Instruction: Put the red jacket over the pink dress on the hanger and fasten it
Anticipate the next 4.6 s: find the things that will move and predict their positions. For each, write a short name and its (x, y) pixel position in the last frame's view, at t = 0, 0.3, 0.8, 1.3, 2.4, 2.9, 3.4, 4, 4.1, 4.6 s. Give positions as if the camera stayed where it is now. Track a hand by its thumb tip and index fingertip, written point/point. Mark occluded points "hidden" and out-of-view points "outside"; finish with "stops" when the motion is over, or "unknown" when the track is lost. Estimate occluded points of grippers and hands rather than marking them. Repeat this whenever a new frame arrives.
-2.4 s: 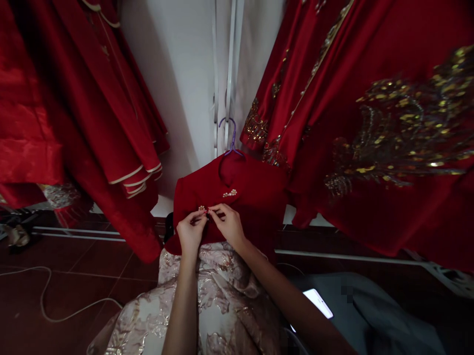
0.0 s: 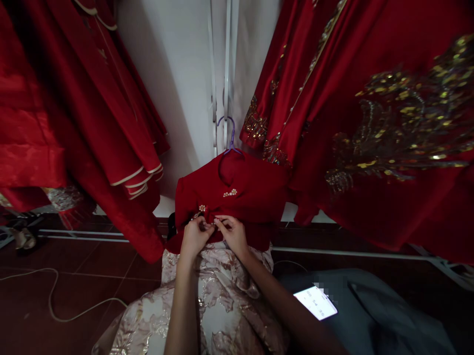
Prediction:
left hand: (215, 228)/(209, 229) (214, 228)/(210, 229) (212, 232)/(210, 227) (214, 229)/(217, 228) (211, 229)/(213, 226) (212, 230)/(212, 225) (211, 228)/(213, 227) (214, 227)/(213, 225) (214, 226)/(213, 225) (205, 215)/(206, 217)
right hand: (217, 221)/(216, 218) (218, 224)/(216, 219) (218, 227)/(217, 220) (234, 229)/(231, 227) (220, 228)/(219, 222) (216, 230)/(218, 223) (220, 227)/(220, 223) (218, 225)/(221, 225) (218, 225)/(221, 225) (224, 229)/(226, 228)

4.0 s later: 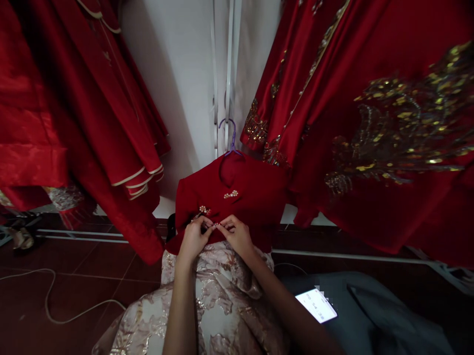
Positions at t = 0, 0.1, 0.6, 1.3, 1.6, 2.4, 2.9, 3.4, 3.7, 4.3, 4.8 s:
red jacket with flower clasps: (230, 202) (231, 202) (231, 202) (232, 203) (233, 203) (241, 202) (239, 201) (239, 182) (238, 187) (200, 218) (200, 218)
pink brocade dress: (212, 300) (212, 300) (212, 300) (212, 300) (212, 300) (212, 300) (212, 300) (212, 300) (212, 300) (225, 268) (221, 271)
left hand: (214, 228)/(213, 226) (214, 228)/(214, 226) (206, 216)/(207, 218) (210, 216)/(209, 215) (215, 213)/(214, 218) (235, 197)/(236, 196) (211, 187)/(212, 171) (179, 181)/(179, 178) (187, 201)/(184, 198) (195, 179)/(193, 184) (206, 200)/(206, 199)
right hand: (219, 226)/(222, 226) (218, 226)/(222, 226) (224, 230)/(227, 229) (229, 245)/(231, 242) (235, 246)/(237, 241) (250, 256)/(247, 251) (232, 172)/(242, 170) (265, 178)/(273, 180) (276, 178)/(278, 186) (286, 167)/(286, 170) (281, 196)/(279, 195)

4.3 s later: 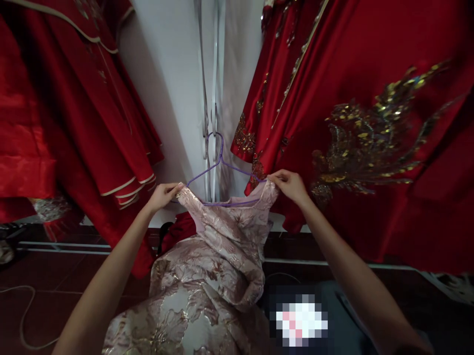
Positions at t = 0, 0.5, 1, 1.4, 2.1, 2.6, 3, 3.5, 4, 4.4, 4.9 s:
red jacket with flower clasps: (182, 229) (182, 229) (182, 229) (182, 229) (182, 229) (182, 229) (182, 229) (182, 229) (182, 229) (183, 230) (172, 223)
left hand: (184, 188)/(183, 193) (194, 209)/(195, 208) (214, 217)/(215, 219) (215, 218)/(216, 220) (209, 210)/(215, 208) (177, 203)/(180, 204) (175, 203)/(178, 203) (181, 190)/(188, 196) (173, 204)/(175, 207) (181, 218)/(180, 218) (181, 174)/(179, 173)
right hand: (270, 176)/(271, 179) (265, 204)/(264, 204) (286, 183)/(288, 183) (287, 181)/(288, 181) (267, 174)/(267, 175) (266, 171)/(268, 174) (266, 171)/(268, 174) (264, 174)/(266, 177) (263, 174)/(266, 178) (263, 174)/(266, 178) (264, 178)/(266, 181)

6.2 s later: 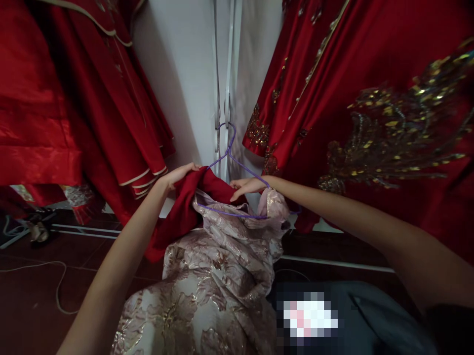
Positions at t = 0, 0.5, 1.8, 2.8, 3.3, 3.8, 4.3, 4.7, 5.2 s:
red jacket with flower clasps: (193, 195) (223, 186) (236, 189) (232, 195) stops
left hand: (198, 170)/(203, 175) (203, 177)/(201, 180) (212, 194)/(207, 191) (230, 216)/(230, 209) (229, 218)/(224, 208) (221, 211)/(224, 206) (220, 212)/(222, 208) (225, 209)/(224, 206) (231, 211)/(232, 207)
right hand: (232, 199)/(231, 193) (281, 172)/(279, 168) (248, 202)/(251, 199) (236, 207)/(235, 202) (241, 208)/(239, 203) (235, 208)/(234, 203) stops

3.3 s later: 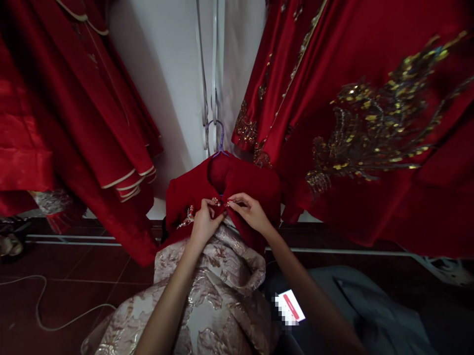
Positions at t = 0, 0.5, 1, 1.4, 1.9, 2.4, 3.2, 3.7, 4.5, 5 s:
left hand: (220, 215)/(215, 206) (212, 209)/(215, 204) (212, 210)/(214, 206) (216, 207)/(215, 204) (222, 208)/(223, 204) (222, 207)/(225, 206) (224, 203)/(224, 204) (192, 227)/(192, 224) (229, 240)/(232, 233) (204, 219)/(199, 216)
right hand: (232, 205)/(230, 200) (226, 205)/(224, 200) (226, 206)/(224, 201) (227, 205)/(225, 200) (227, 203)/(225, 197) (228, 203)/(225, 194) (226, 201)/(224, 190) (250, 230)/(253, 223) (214, 214)/(214, 212) (212, 222)/(212, 212)

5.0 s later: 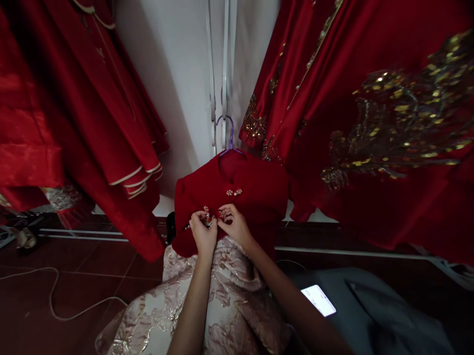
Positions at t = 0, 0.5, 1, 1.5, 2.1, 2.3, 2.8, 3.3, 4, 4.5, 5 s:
left hand: (212, 217)/(207, 214) (209, 215)/(205, 213) (207, 217)/(208, 212) (211, 217)/(209, 211) (210, 217)/(208, 212) (209, 216)/(208, 211) (207, 216)/(207, 213) (210, 237)/(204, 229) (208, 231)/(205, 231) (216, 231)/(213, 225) (219, 228)/(216, 222)
right hand: (220, 220)/(220, 210) (217, 219)/(217, 210) (214, 216)/(217, 209) (216, 214)/(219, 208) (215, 212)/(216, 205) (215, 213)/(216, 205) (215, 211)/(215, 206) (246, 231)/(244, 226) (237, 240)/(240, 235) (239, 241)/(241, 235) (225, 215)/(226, 213)

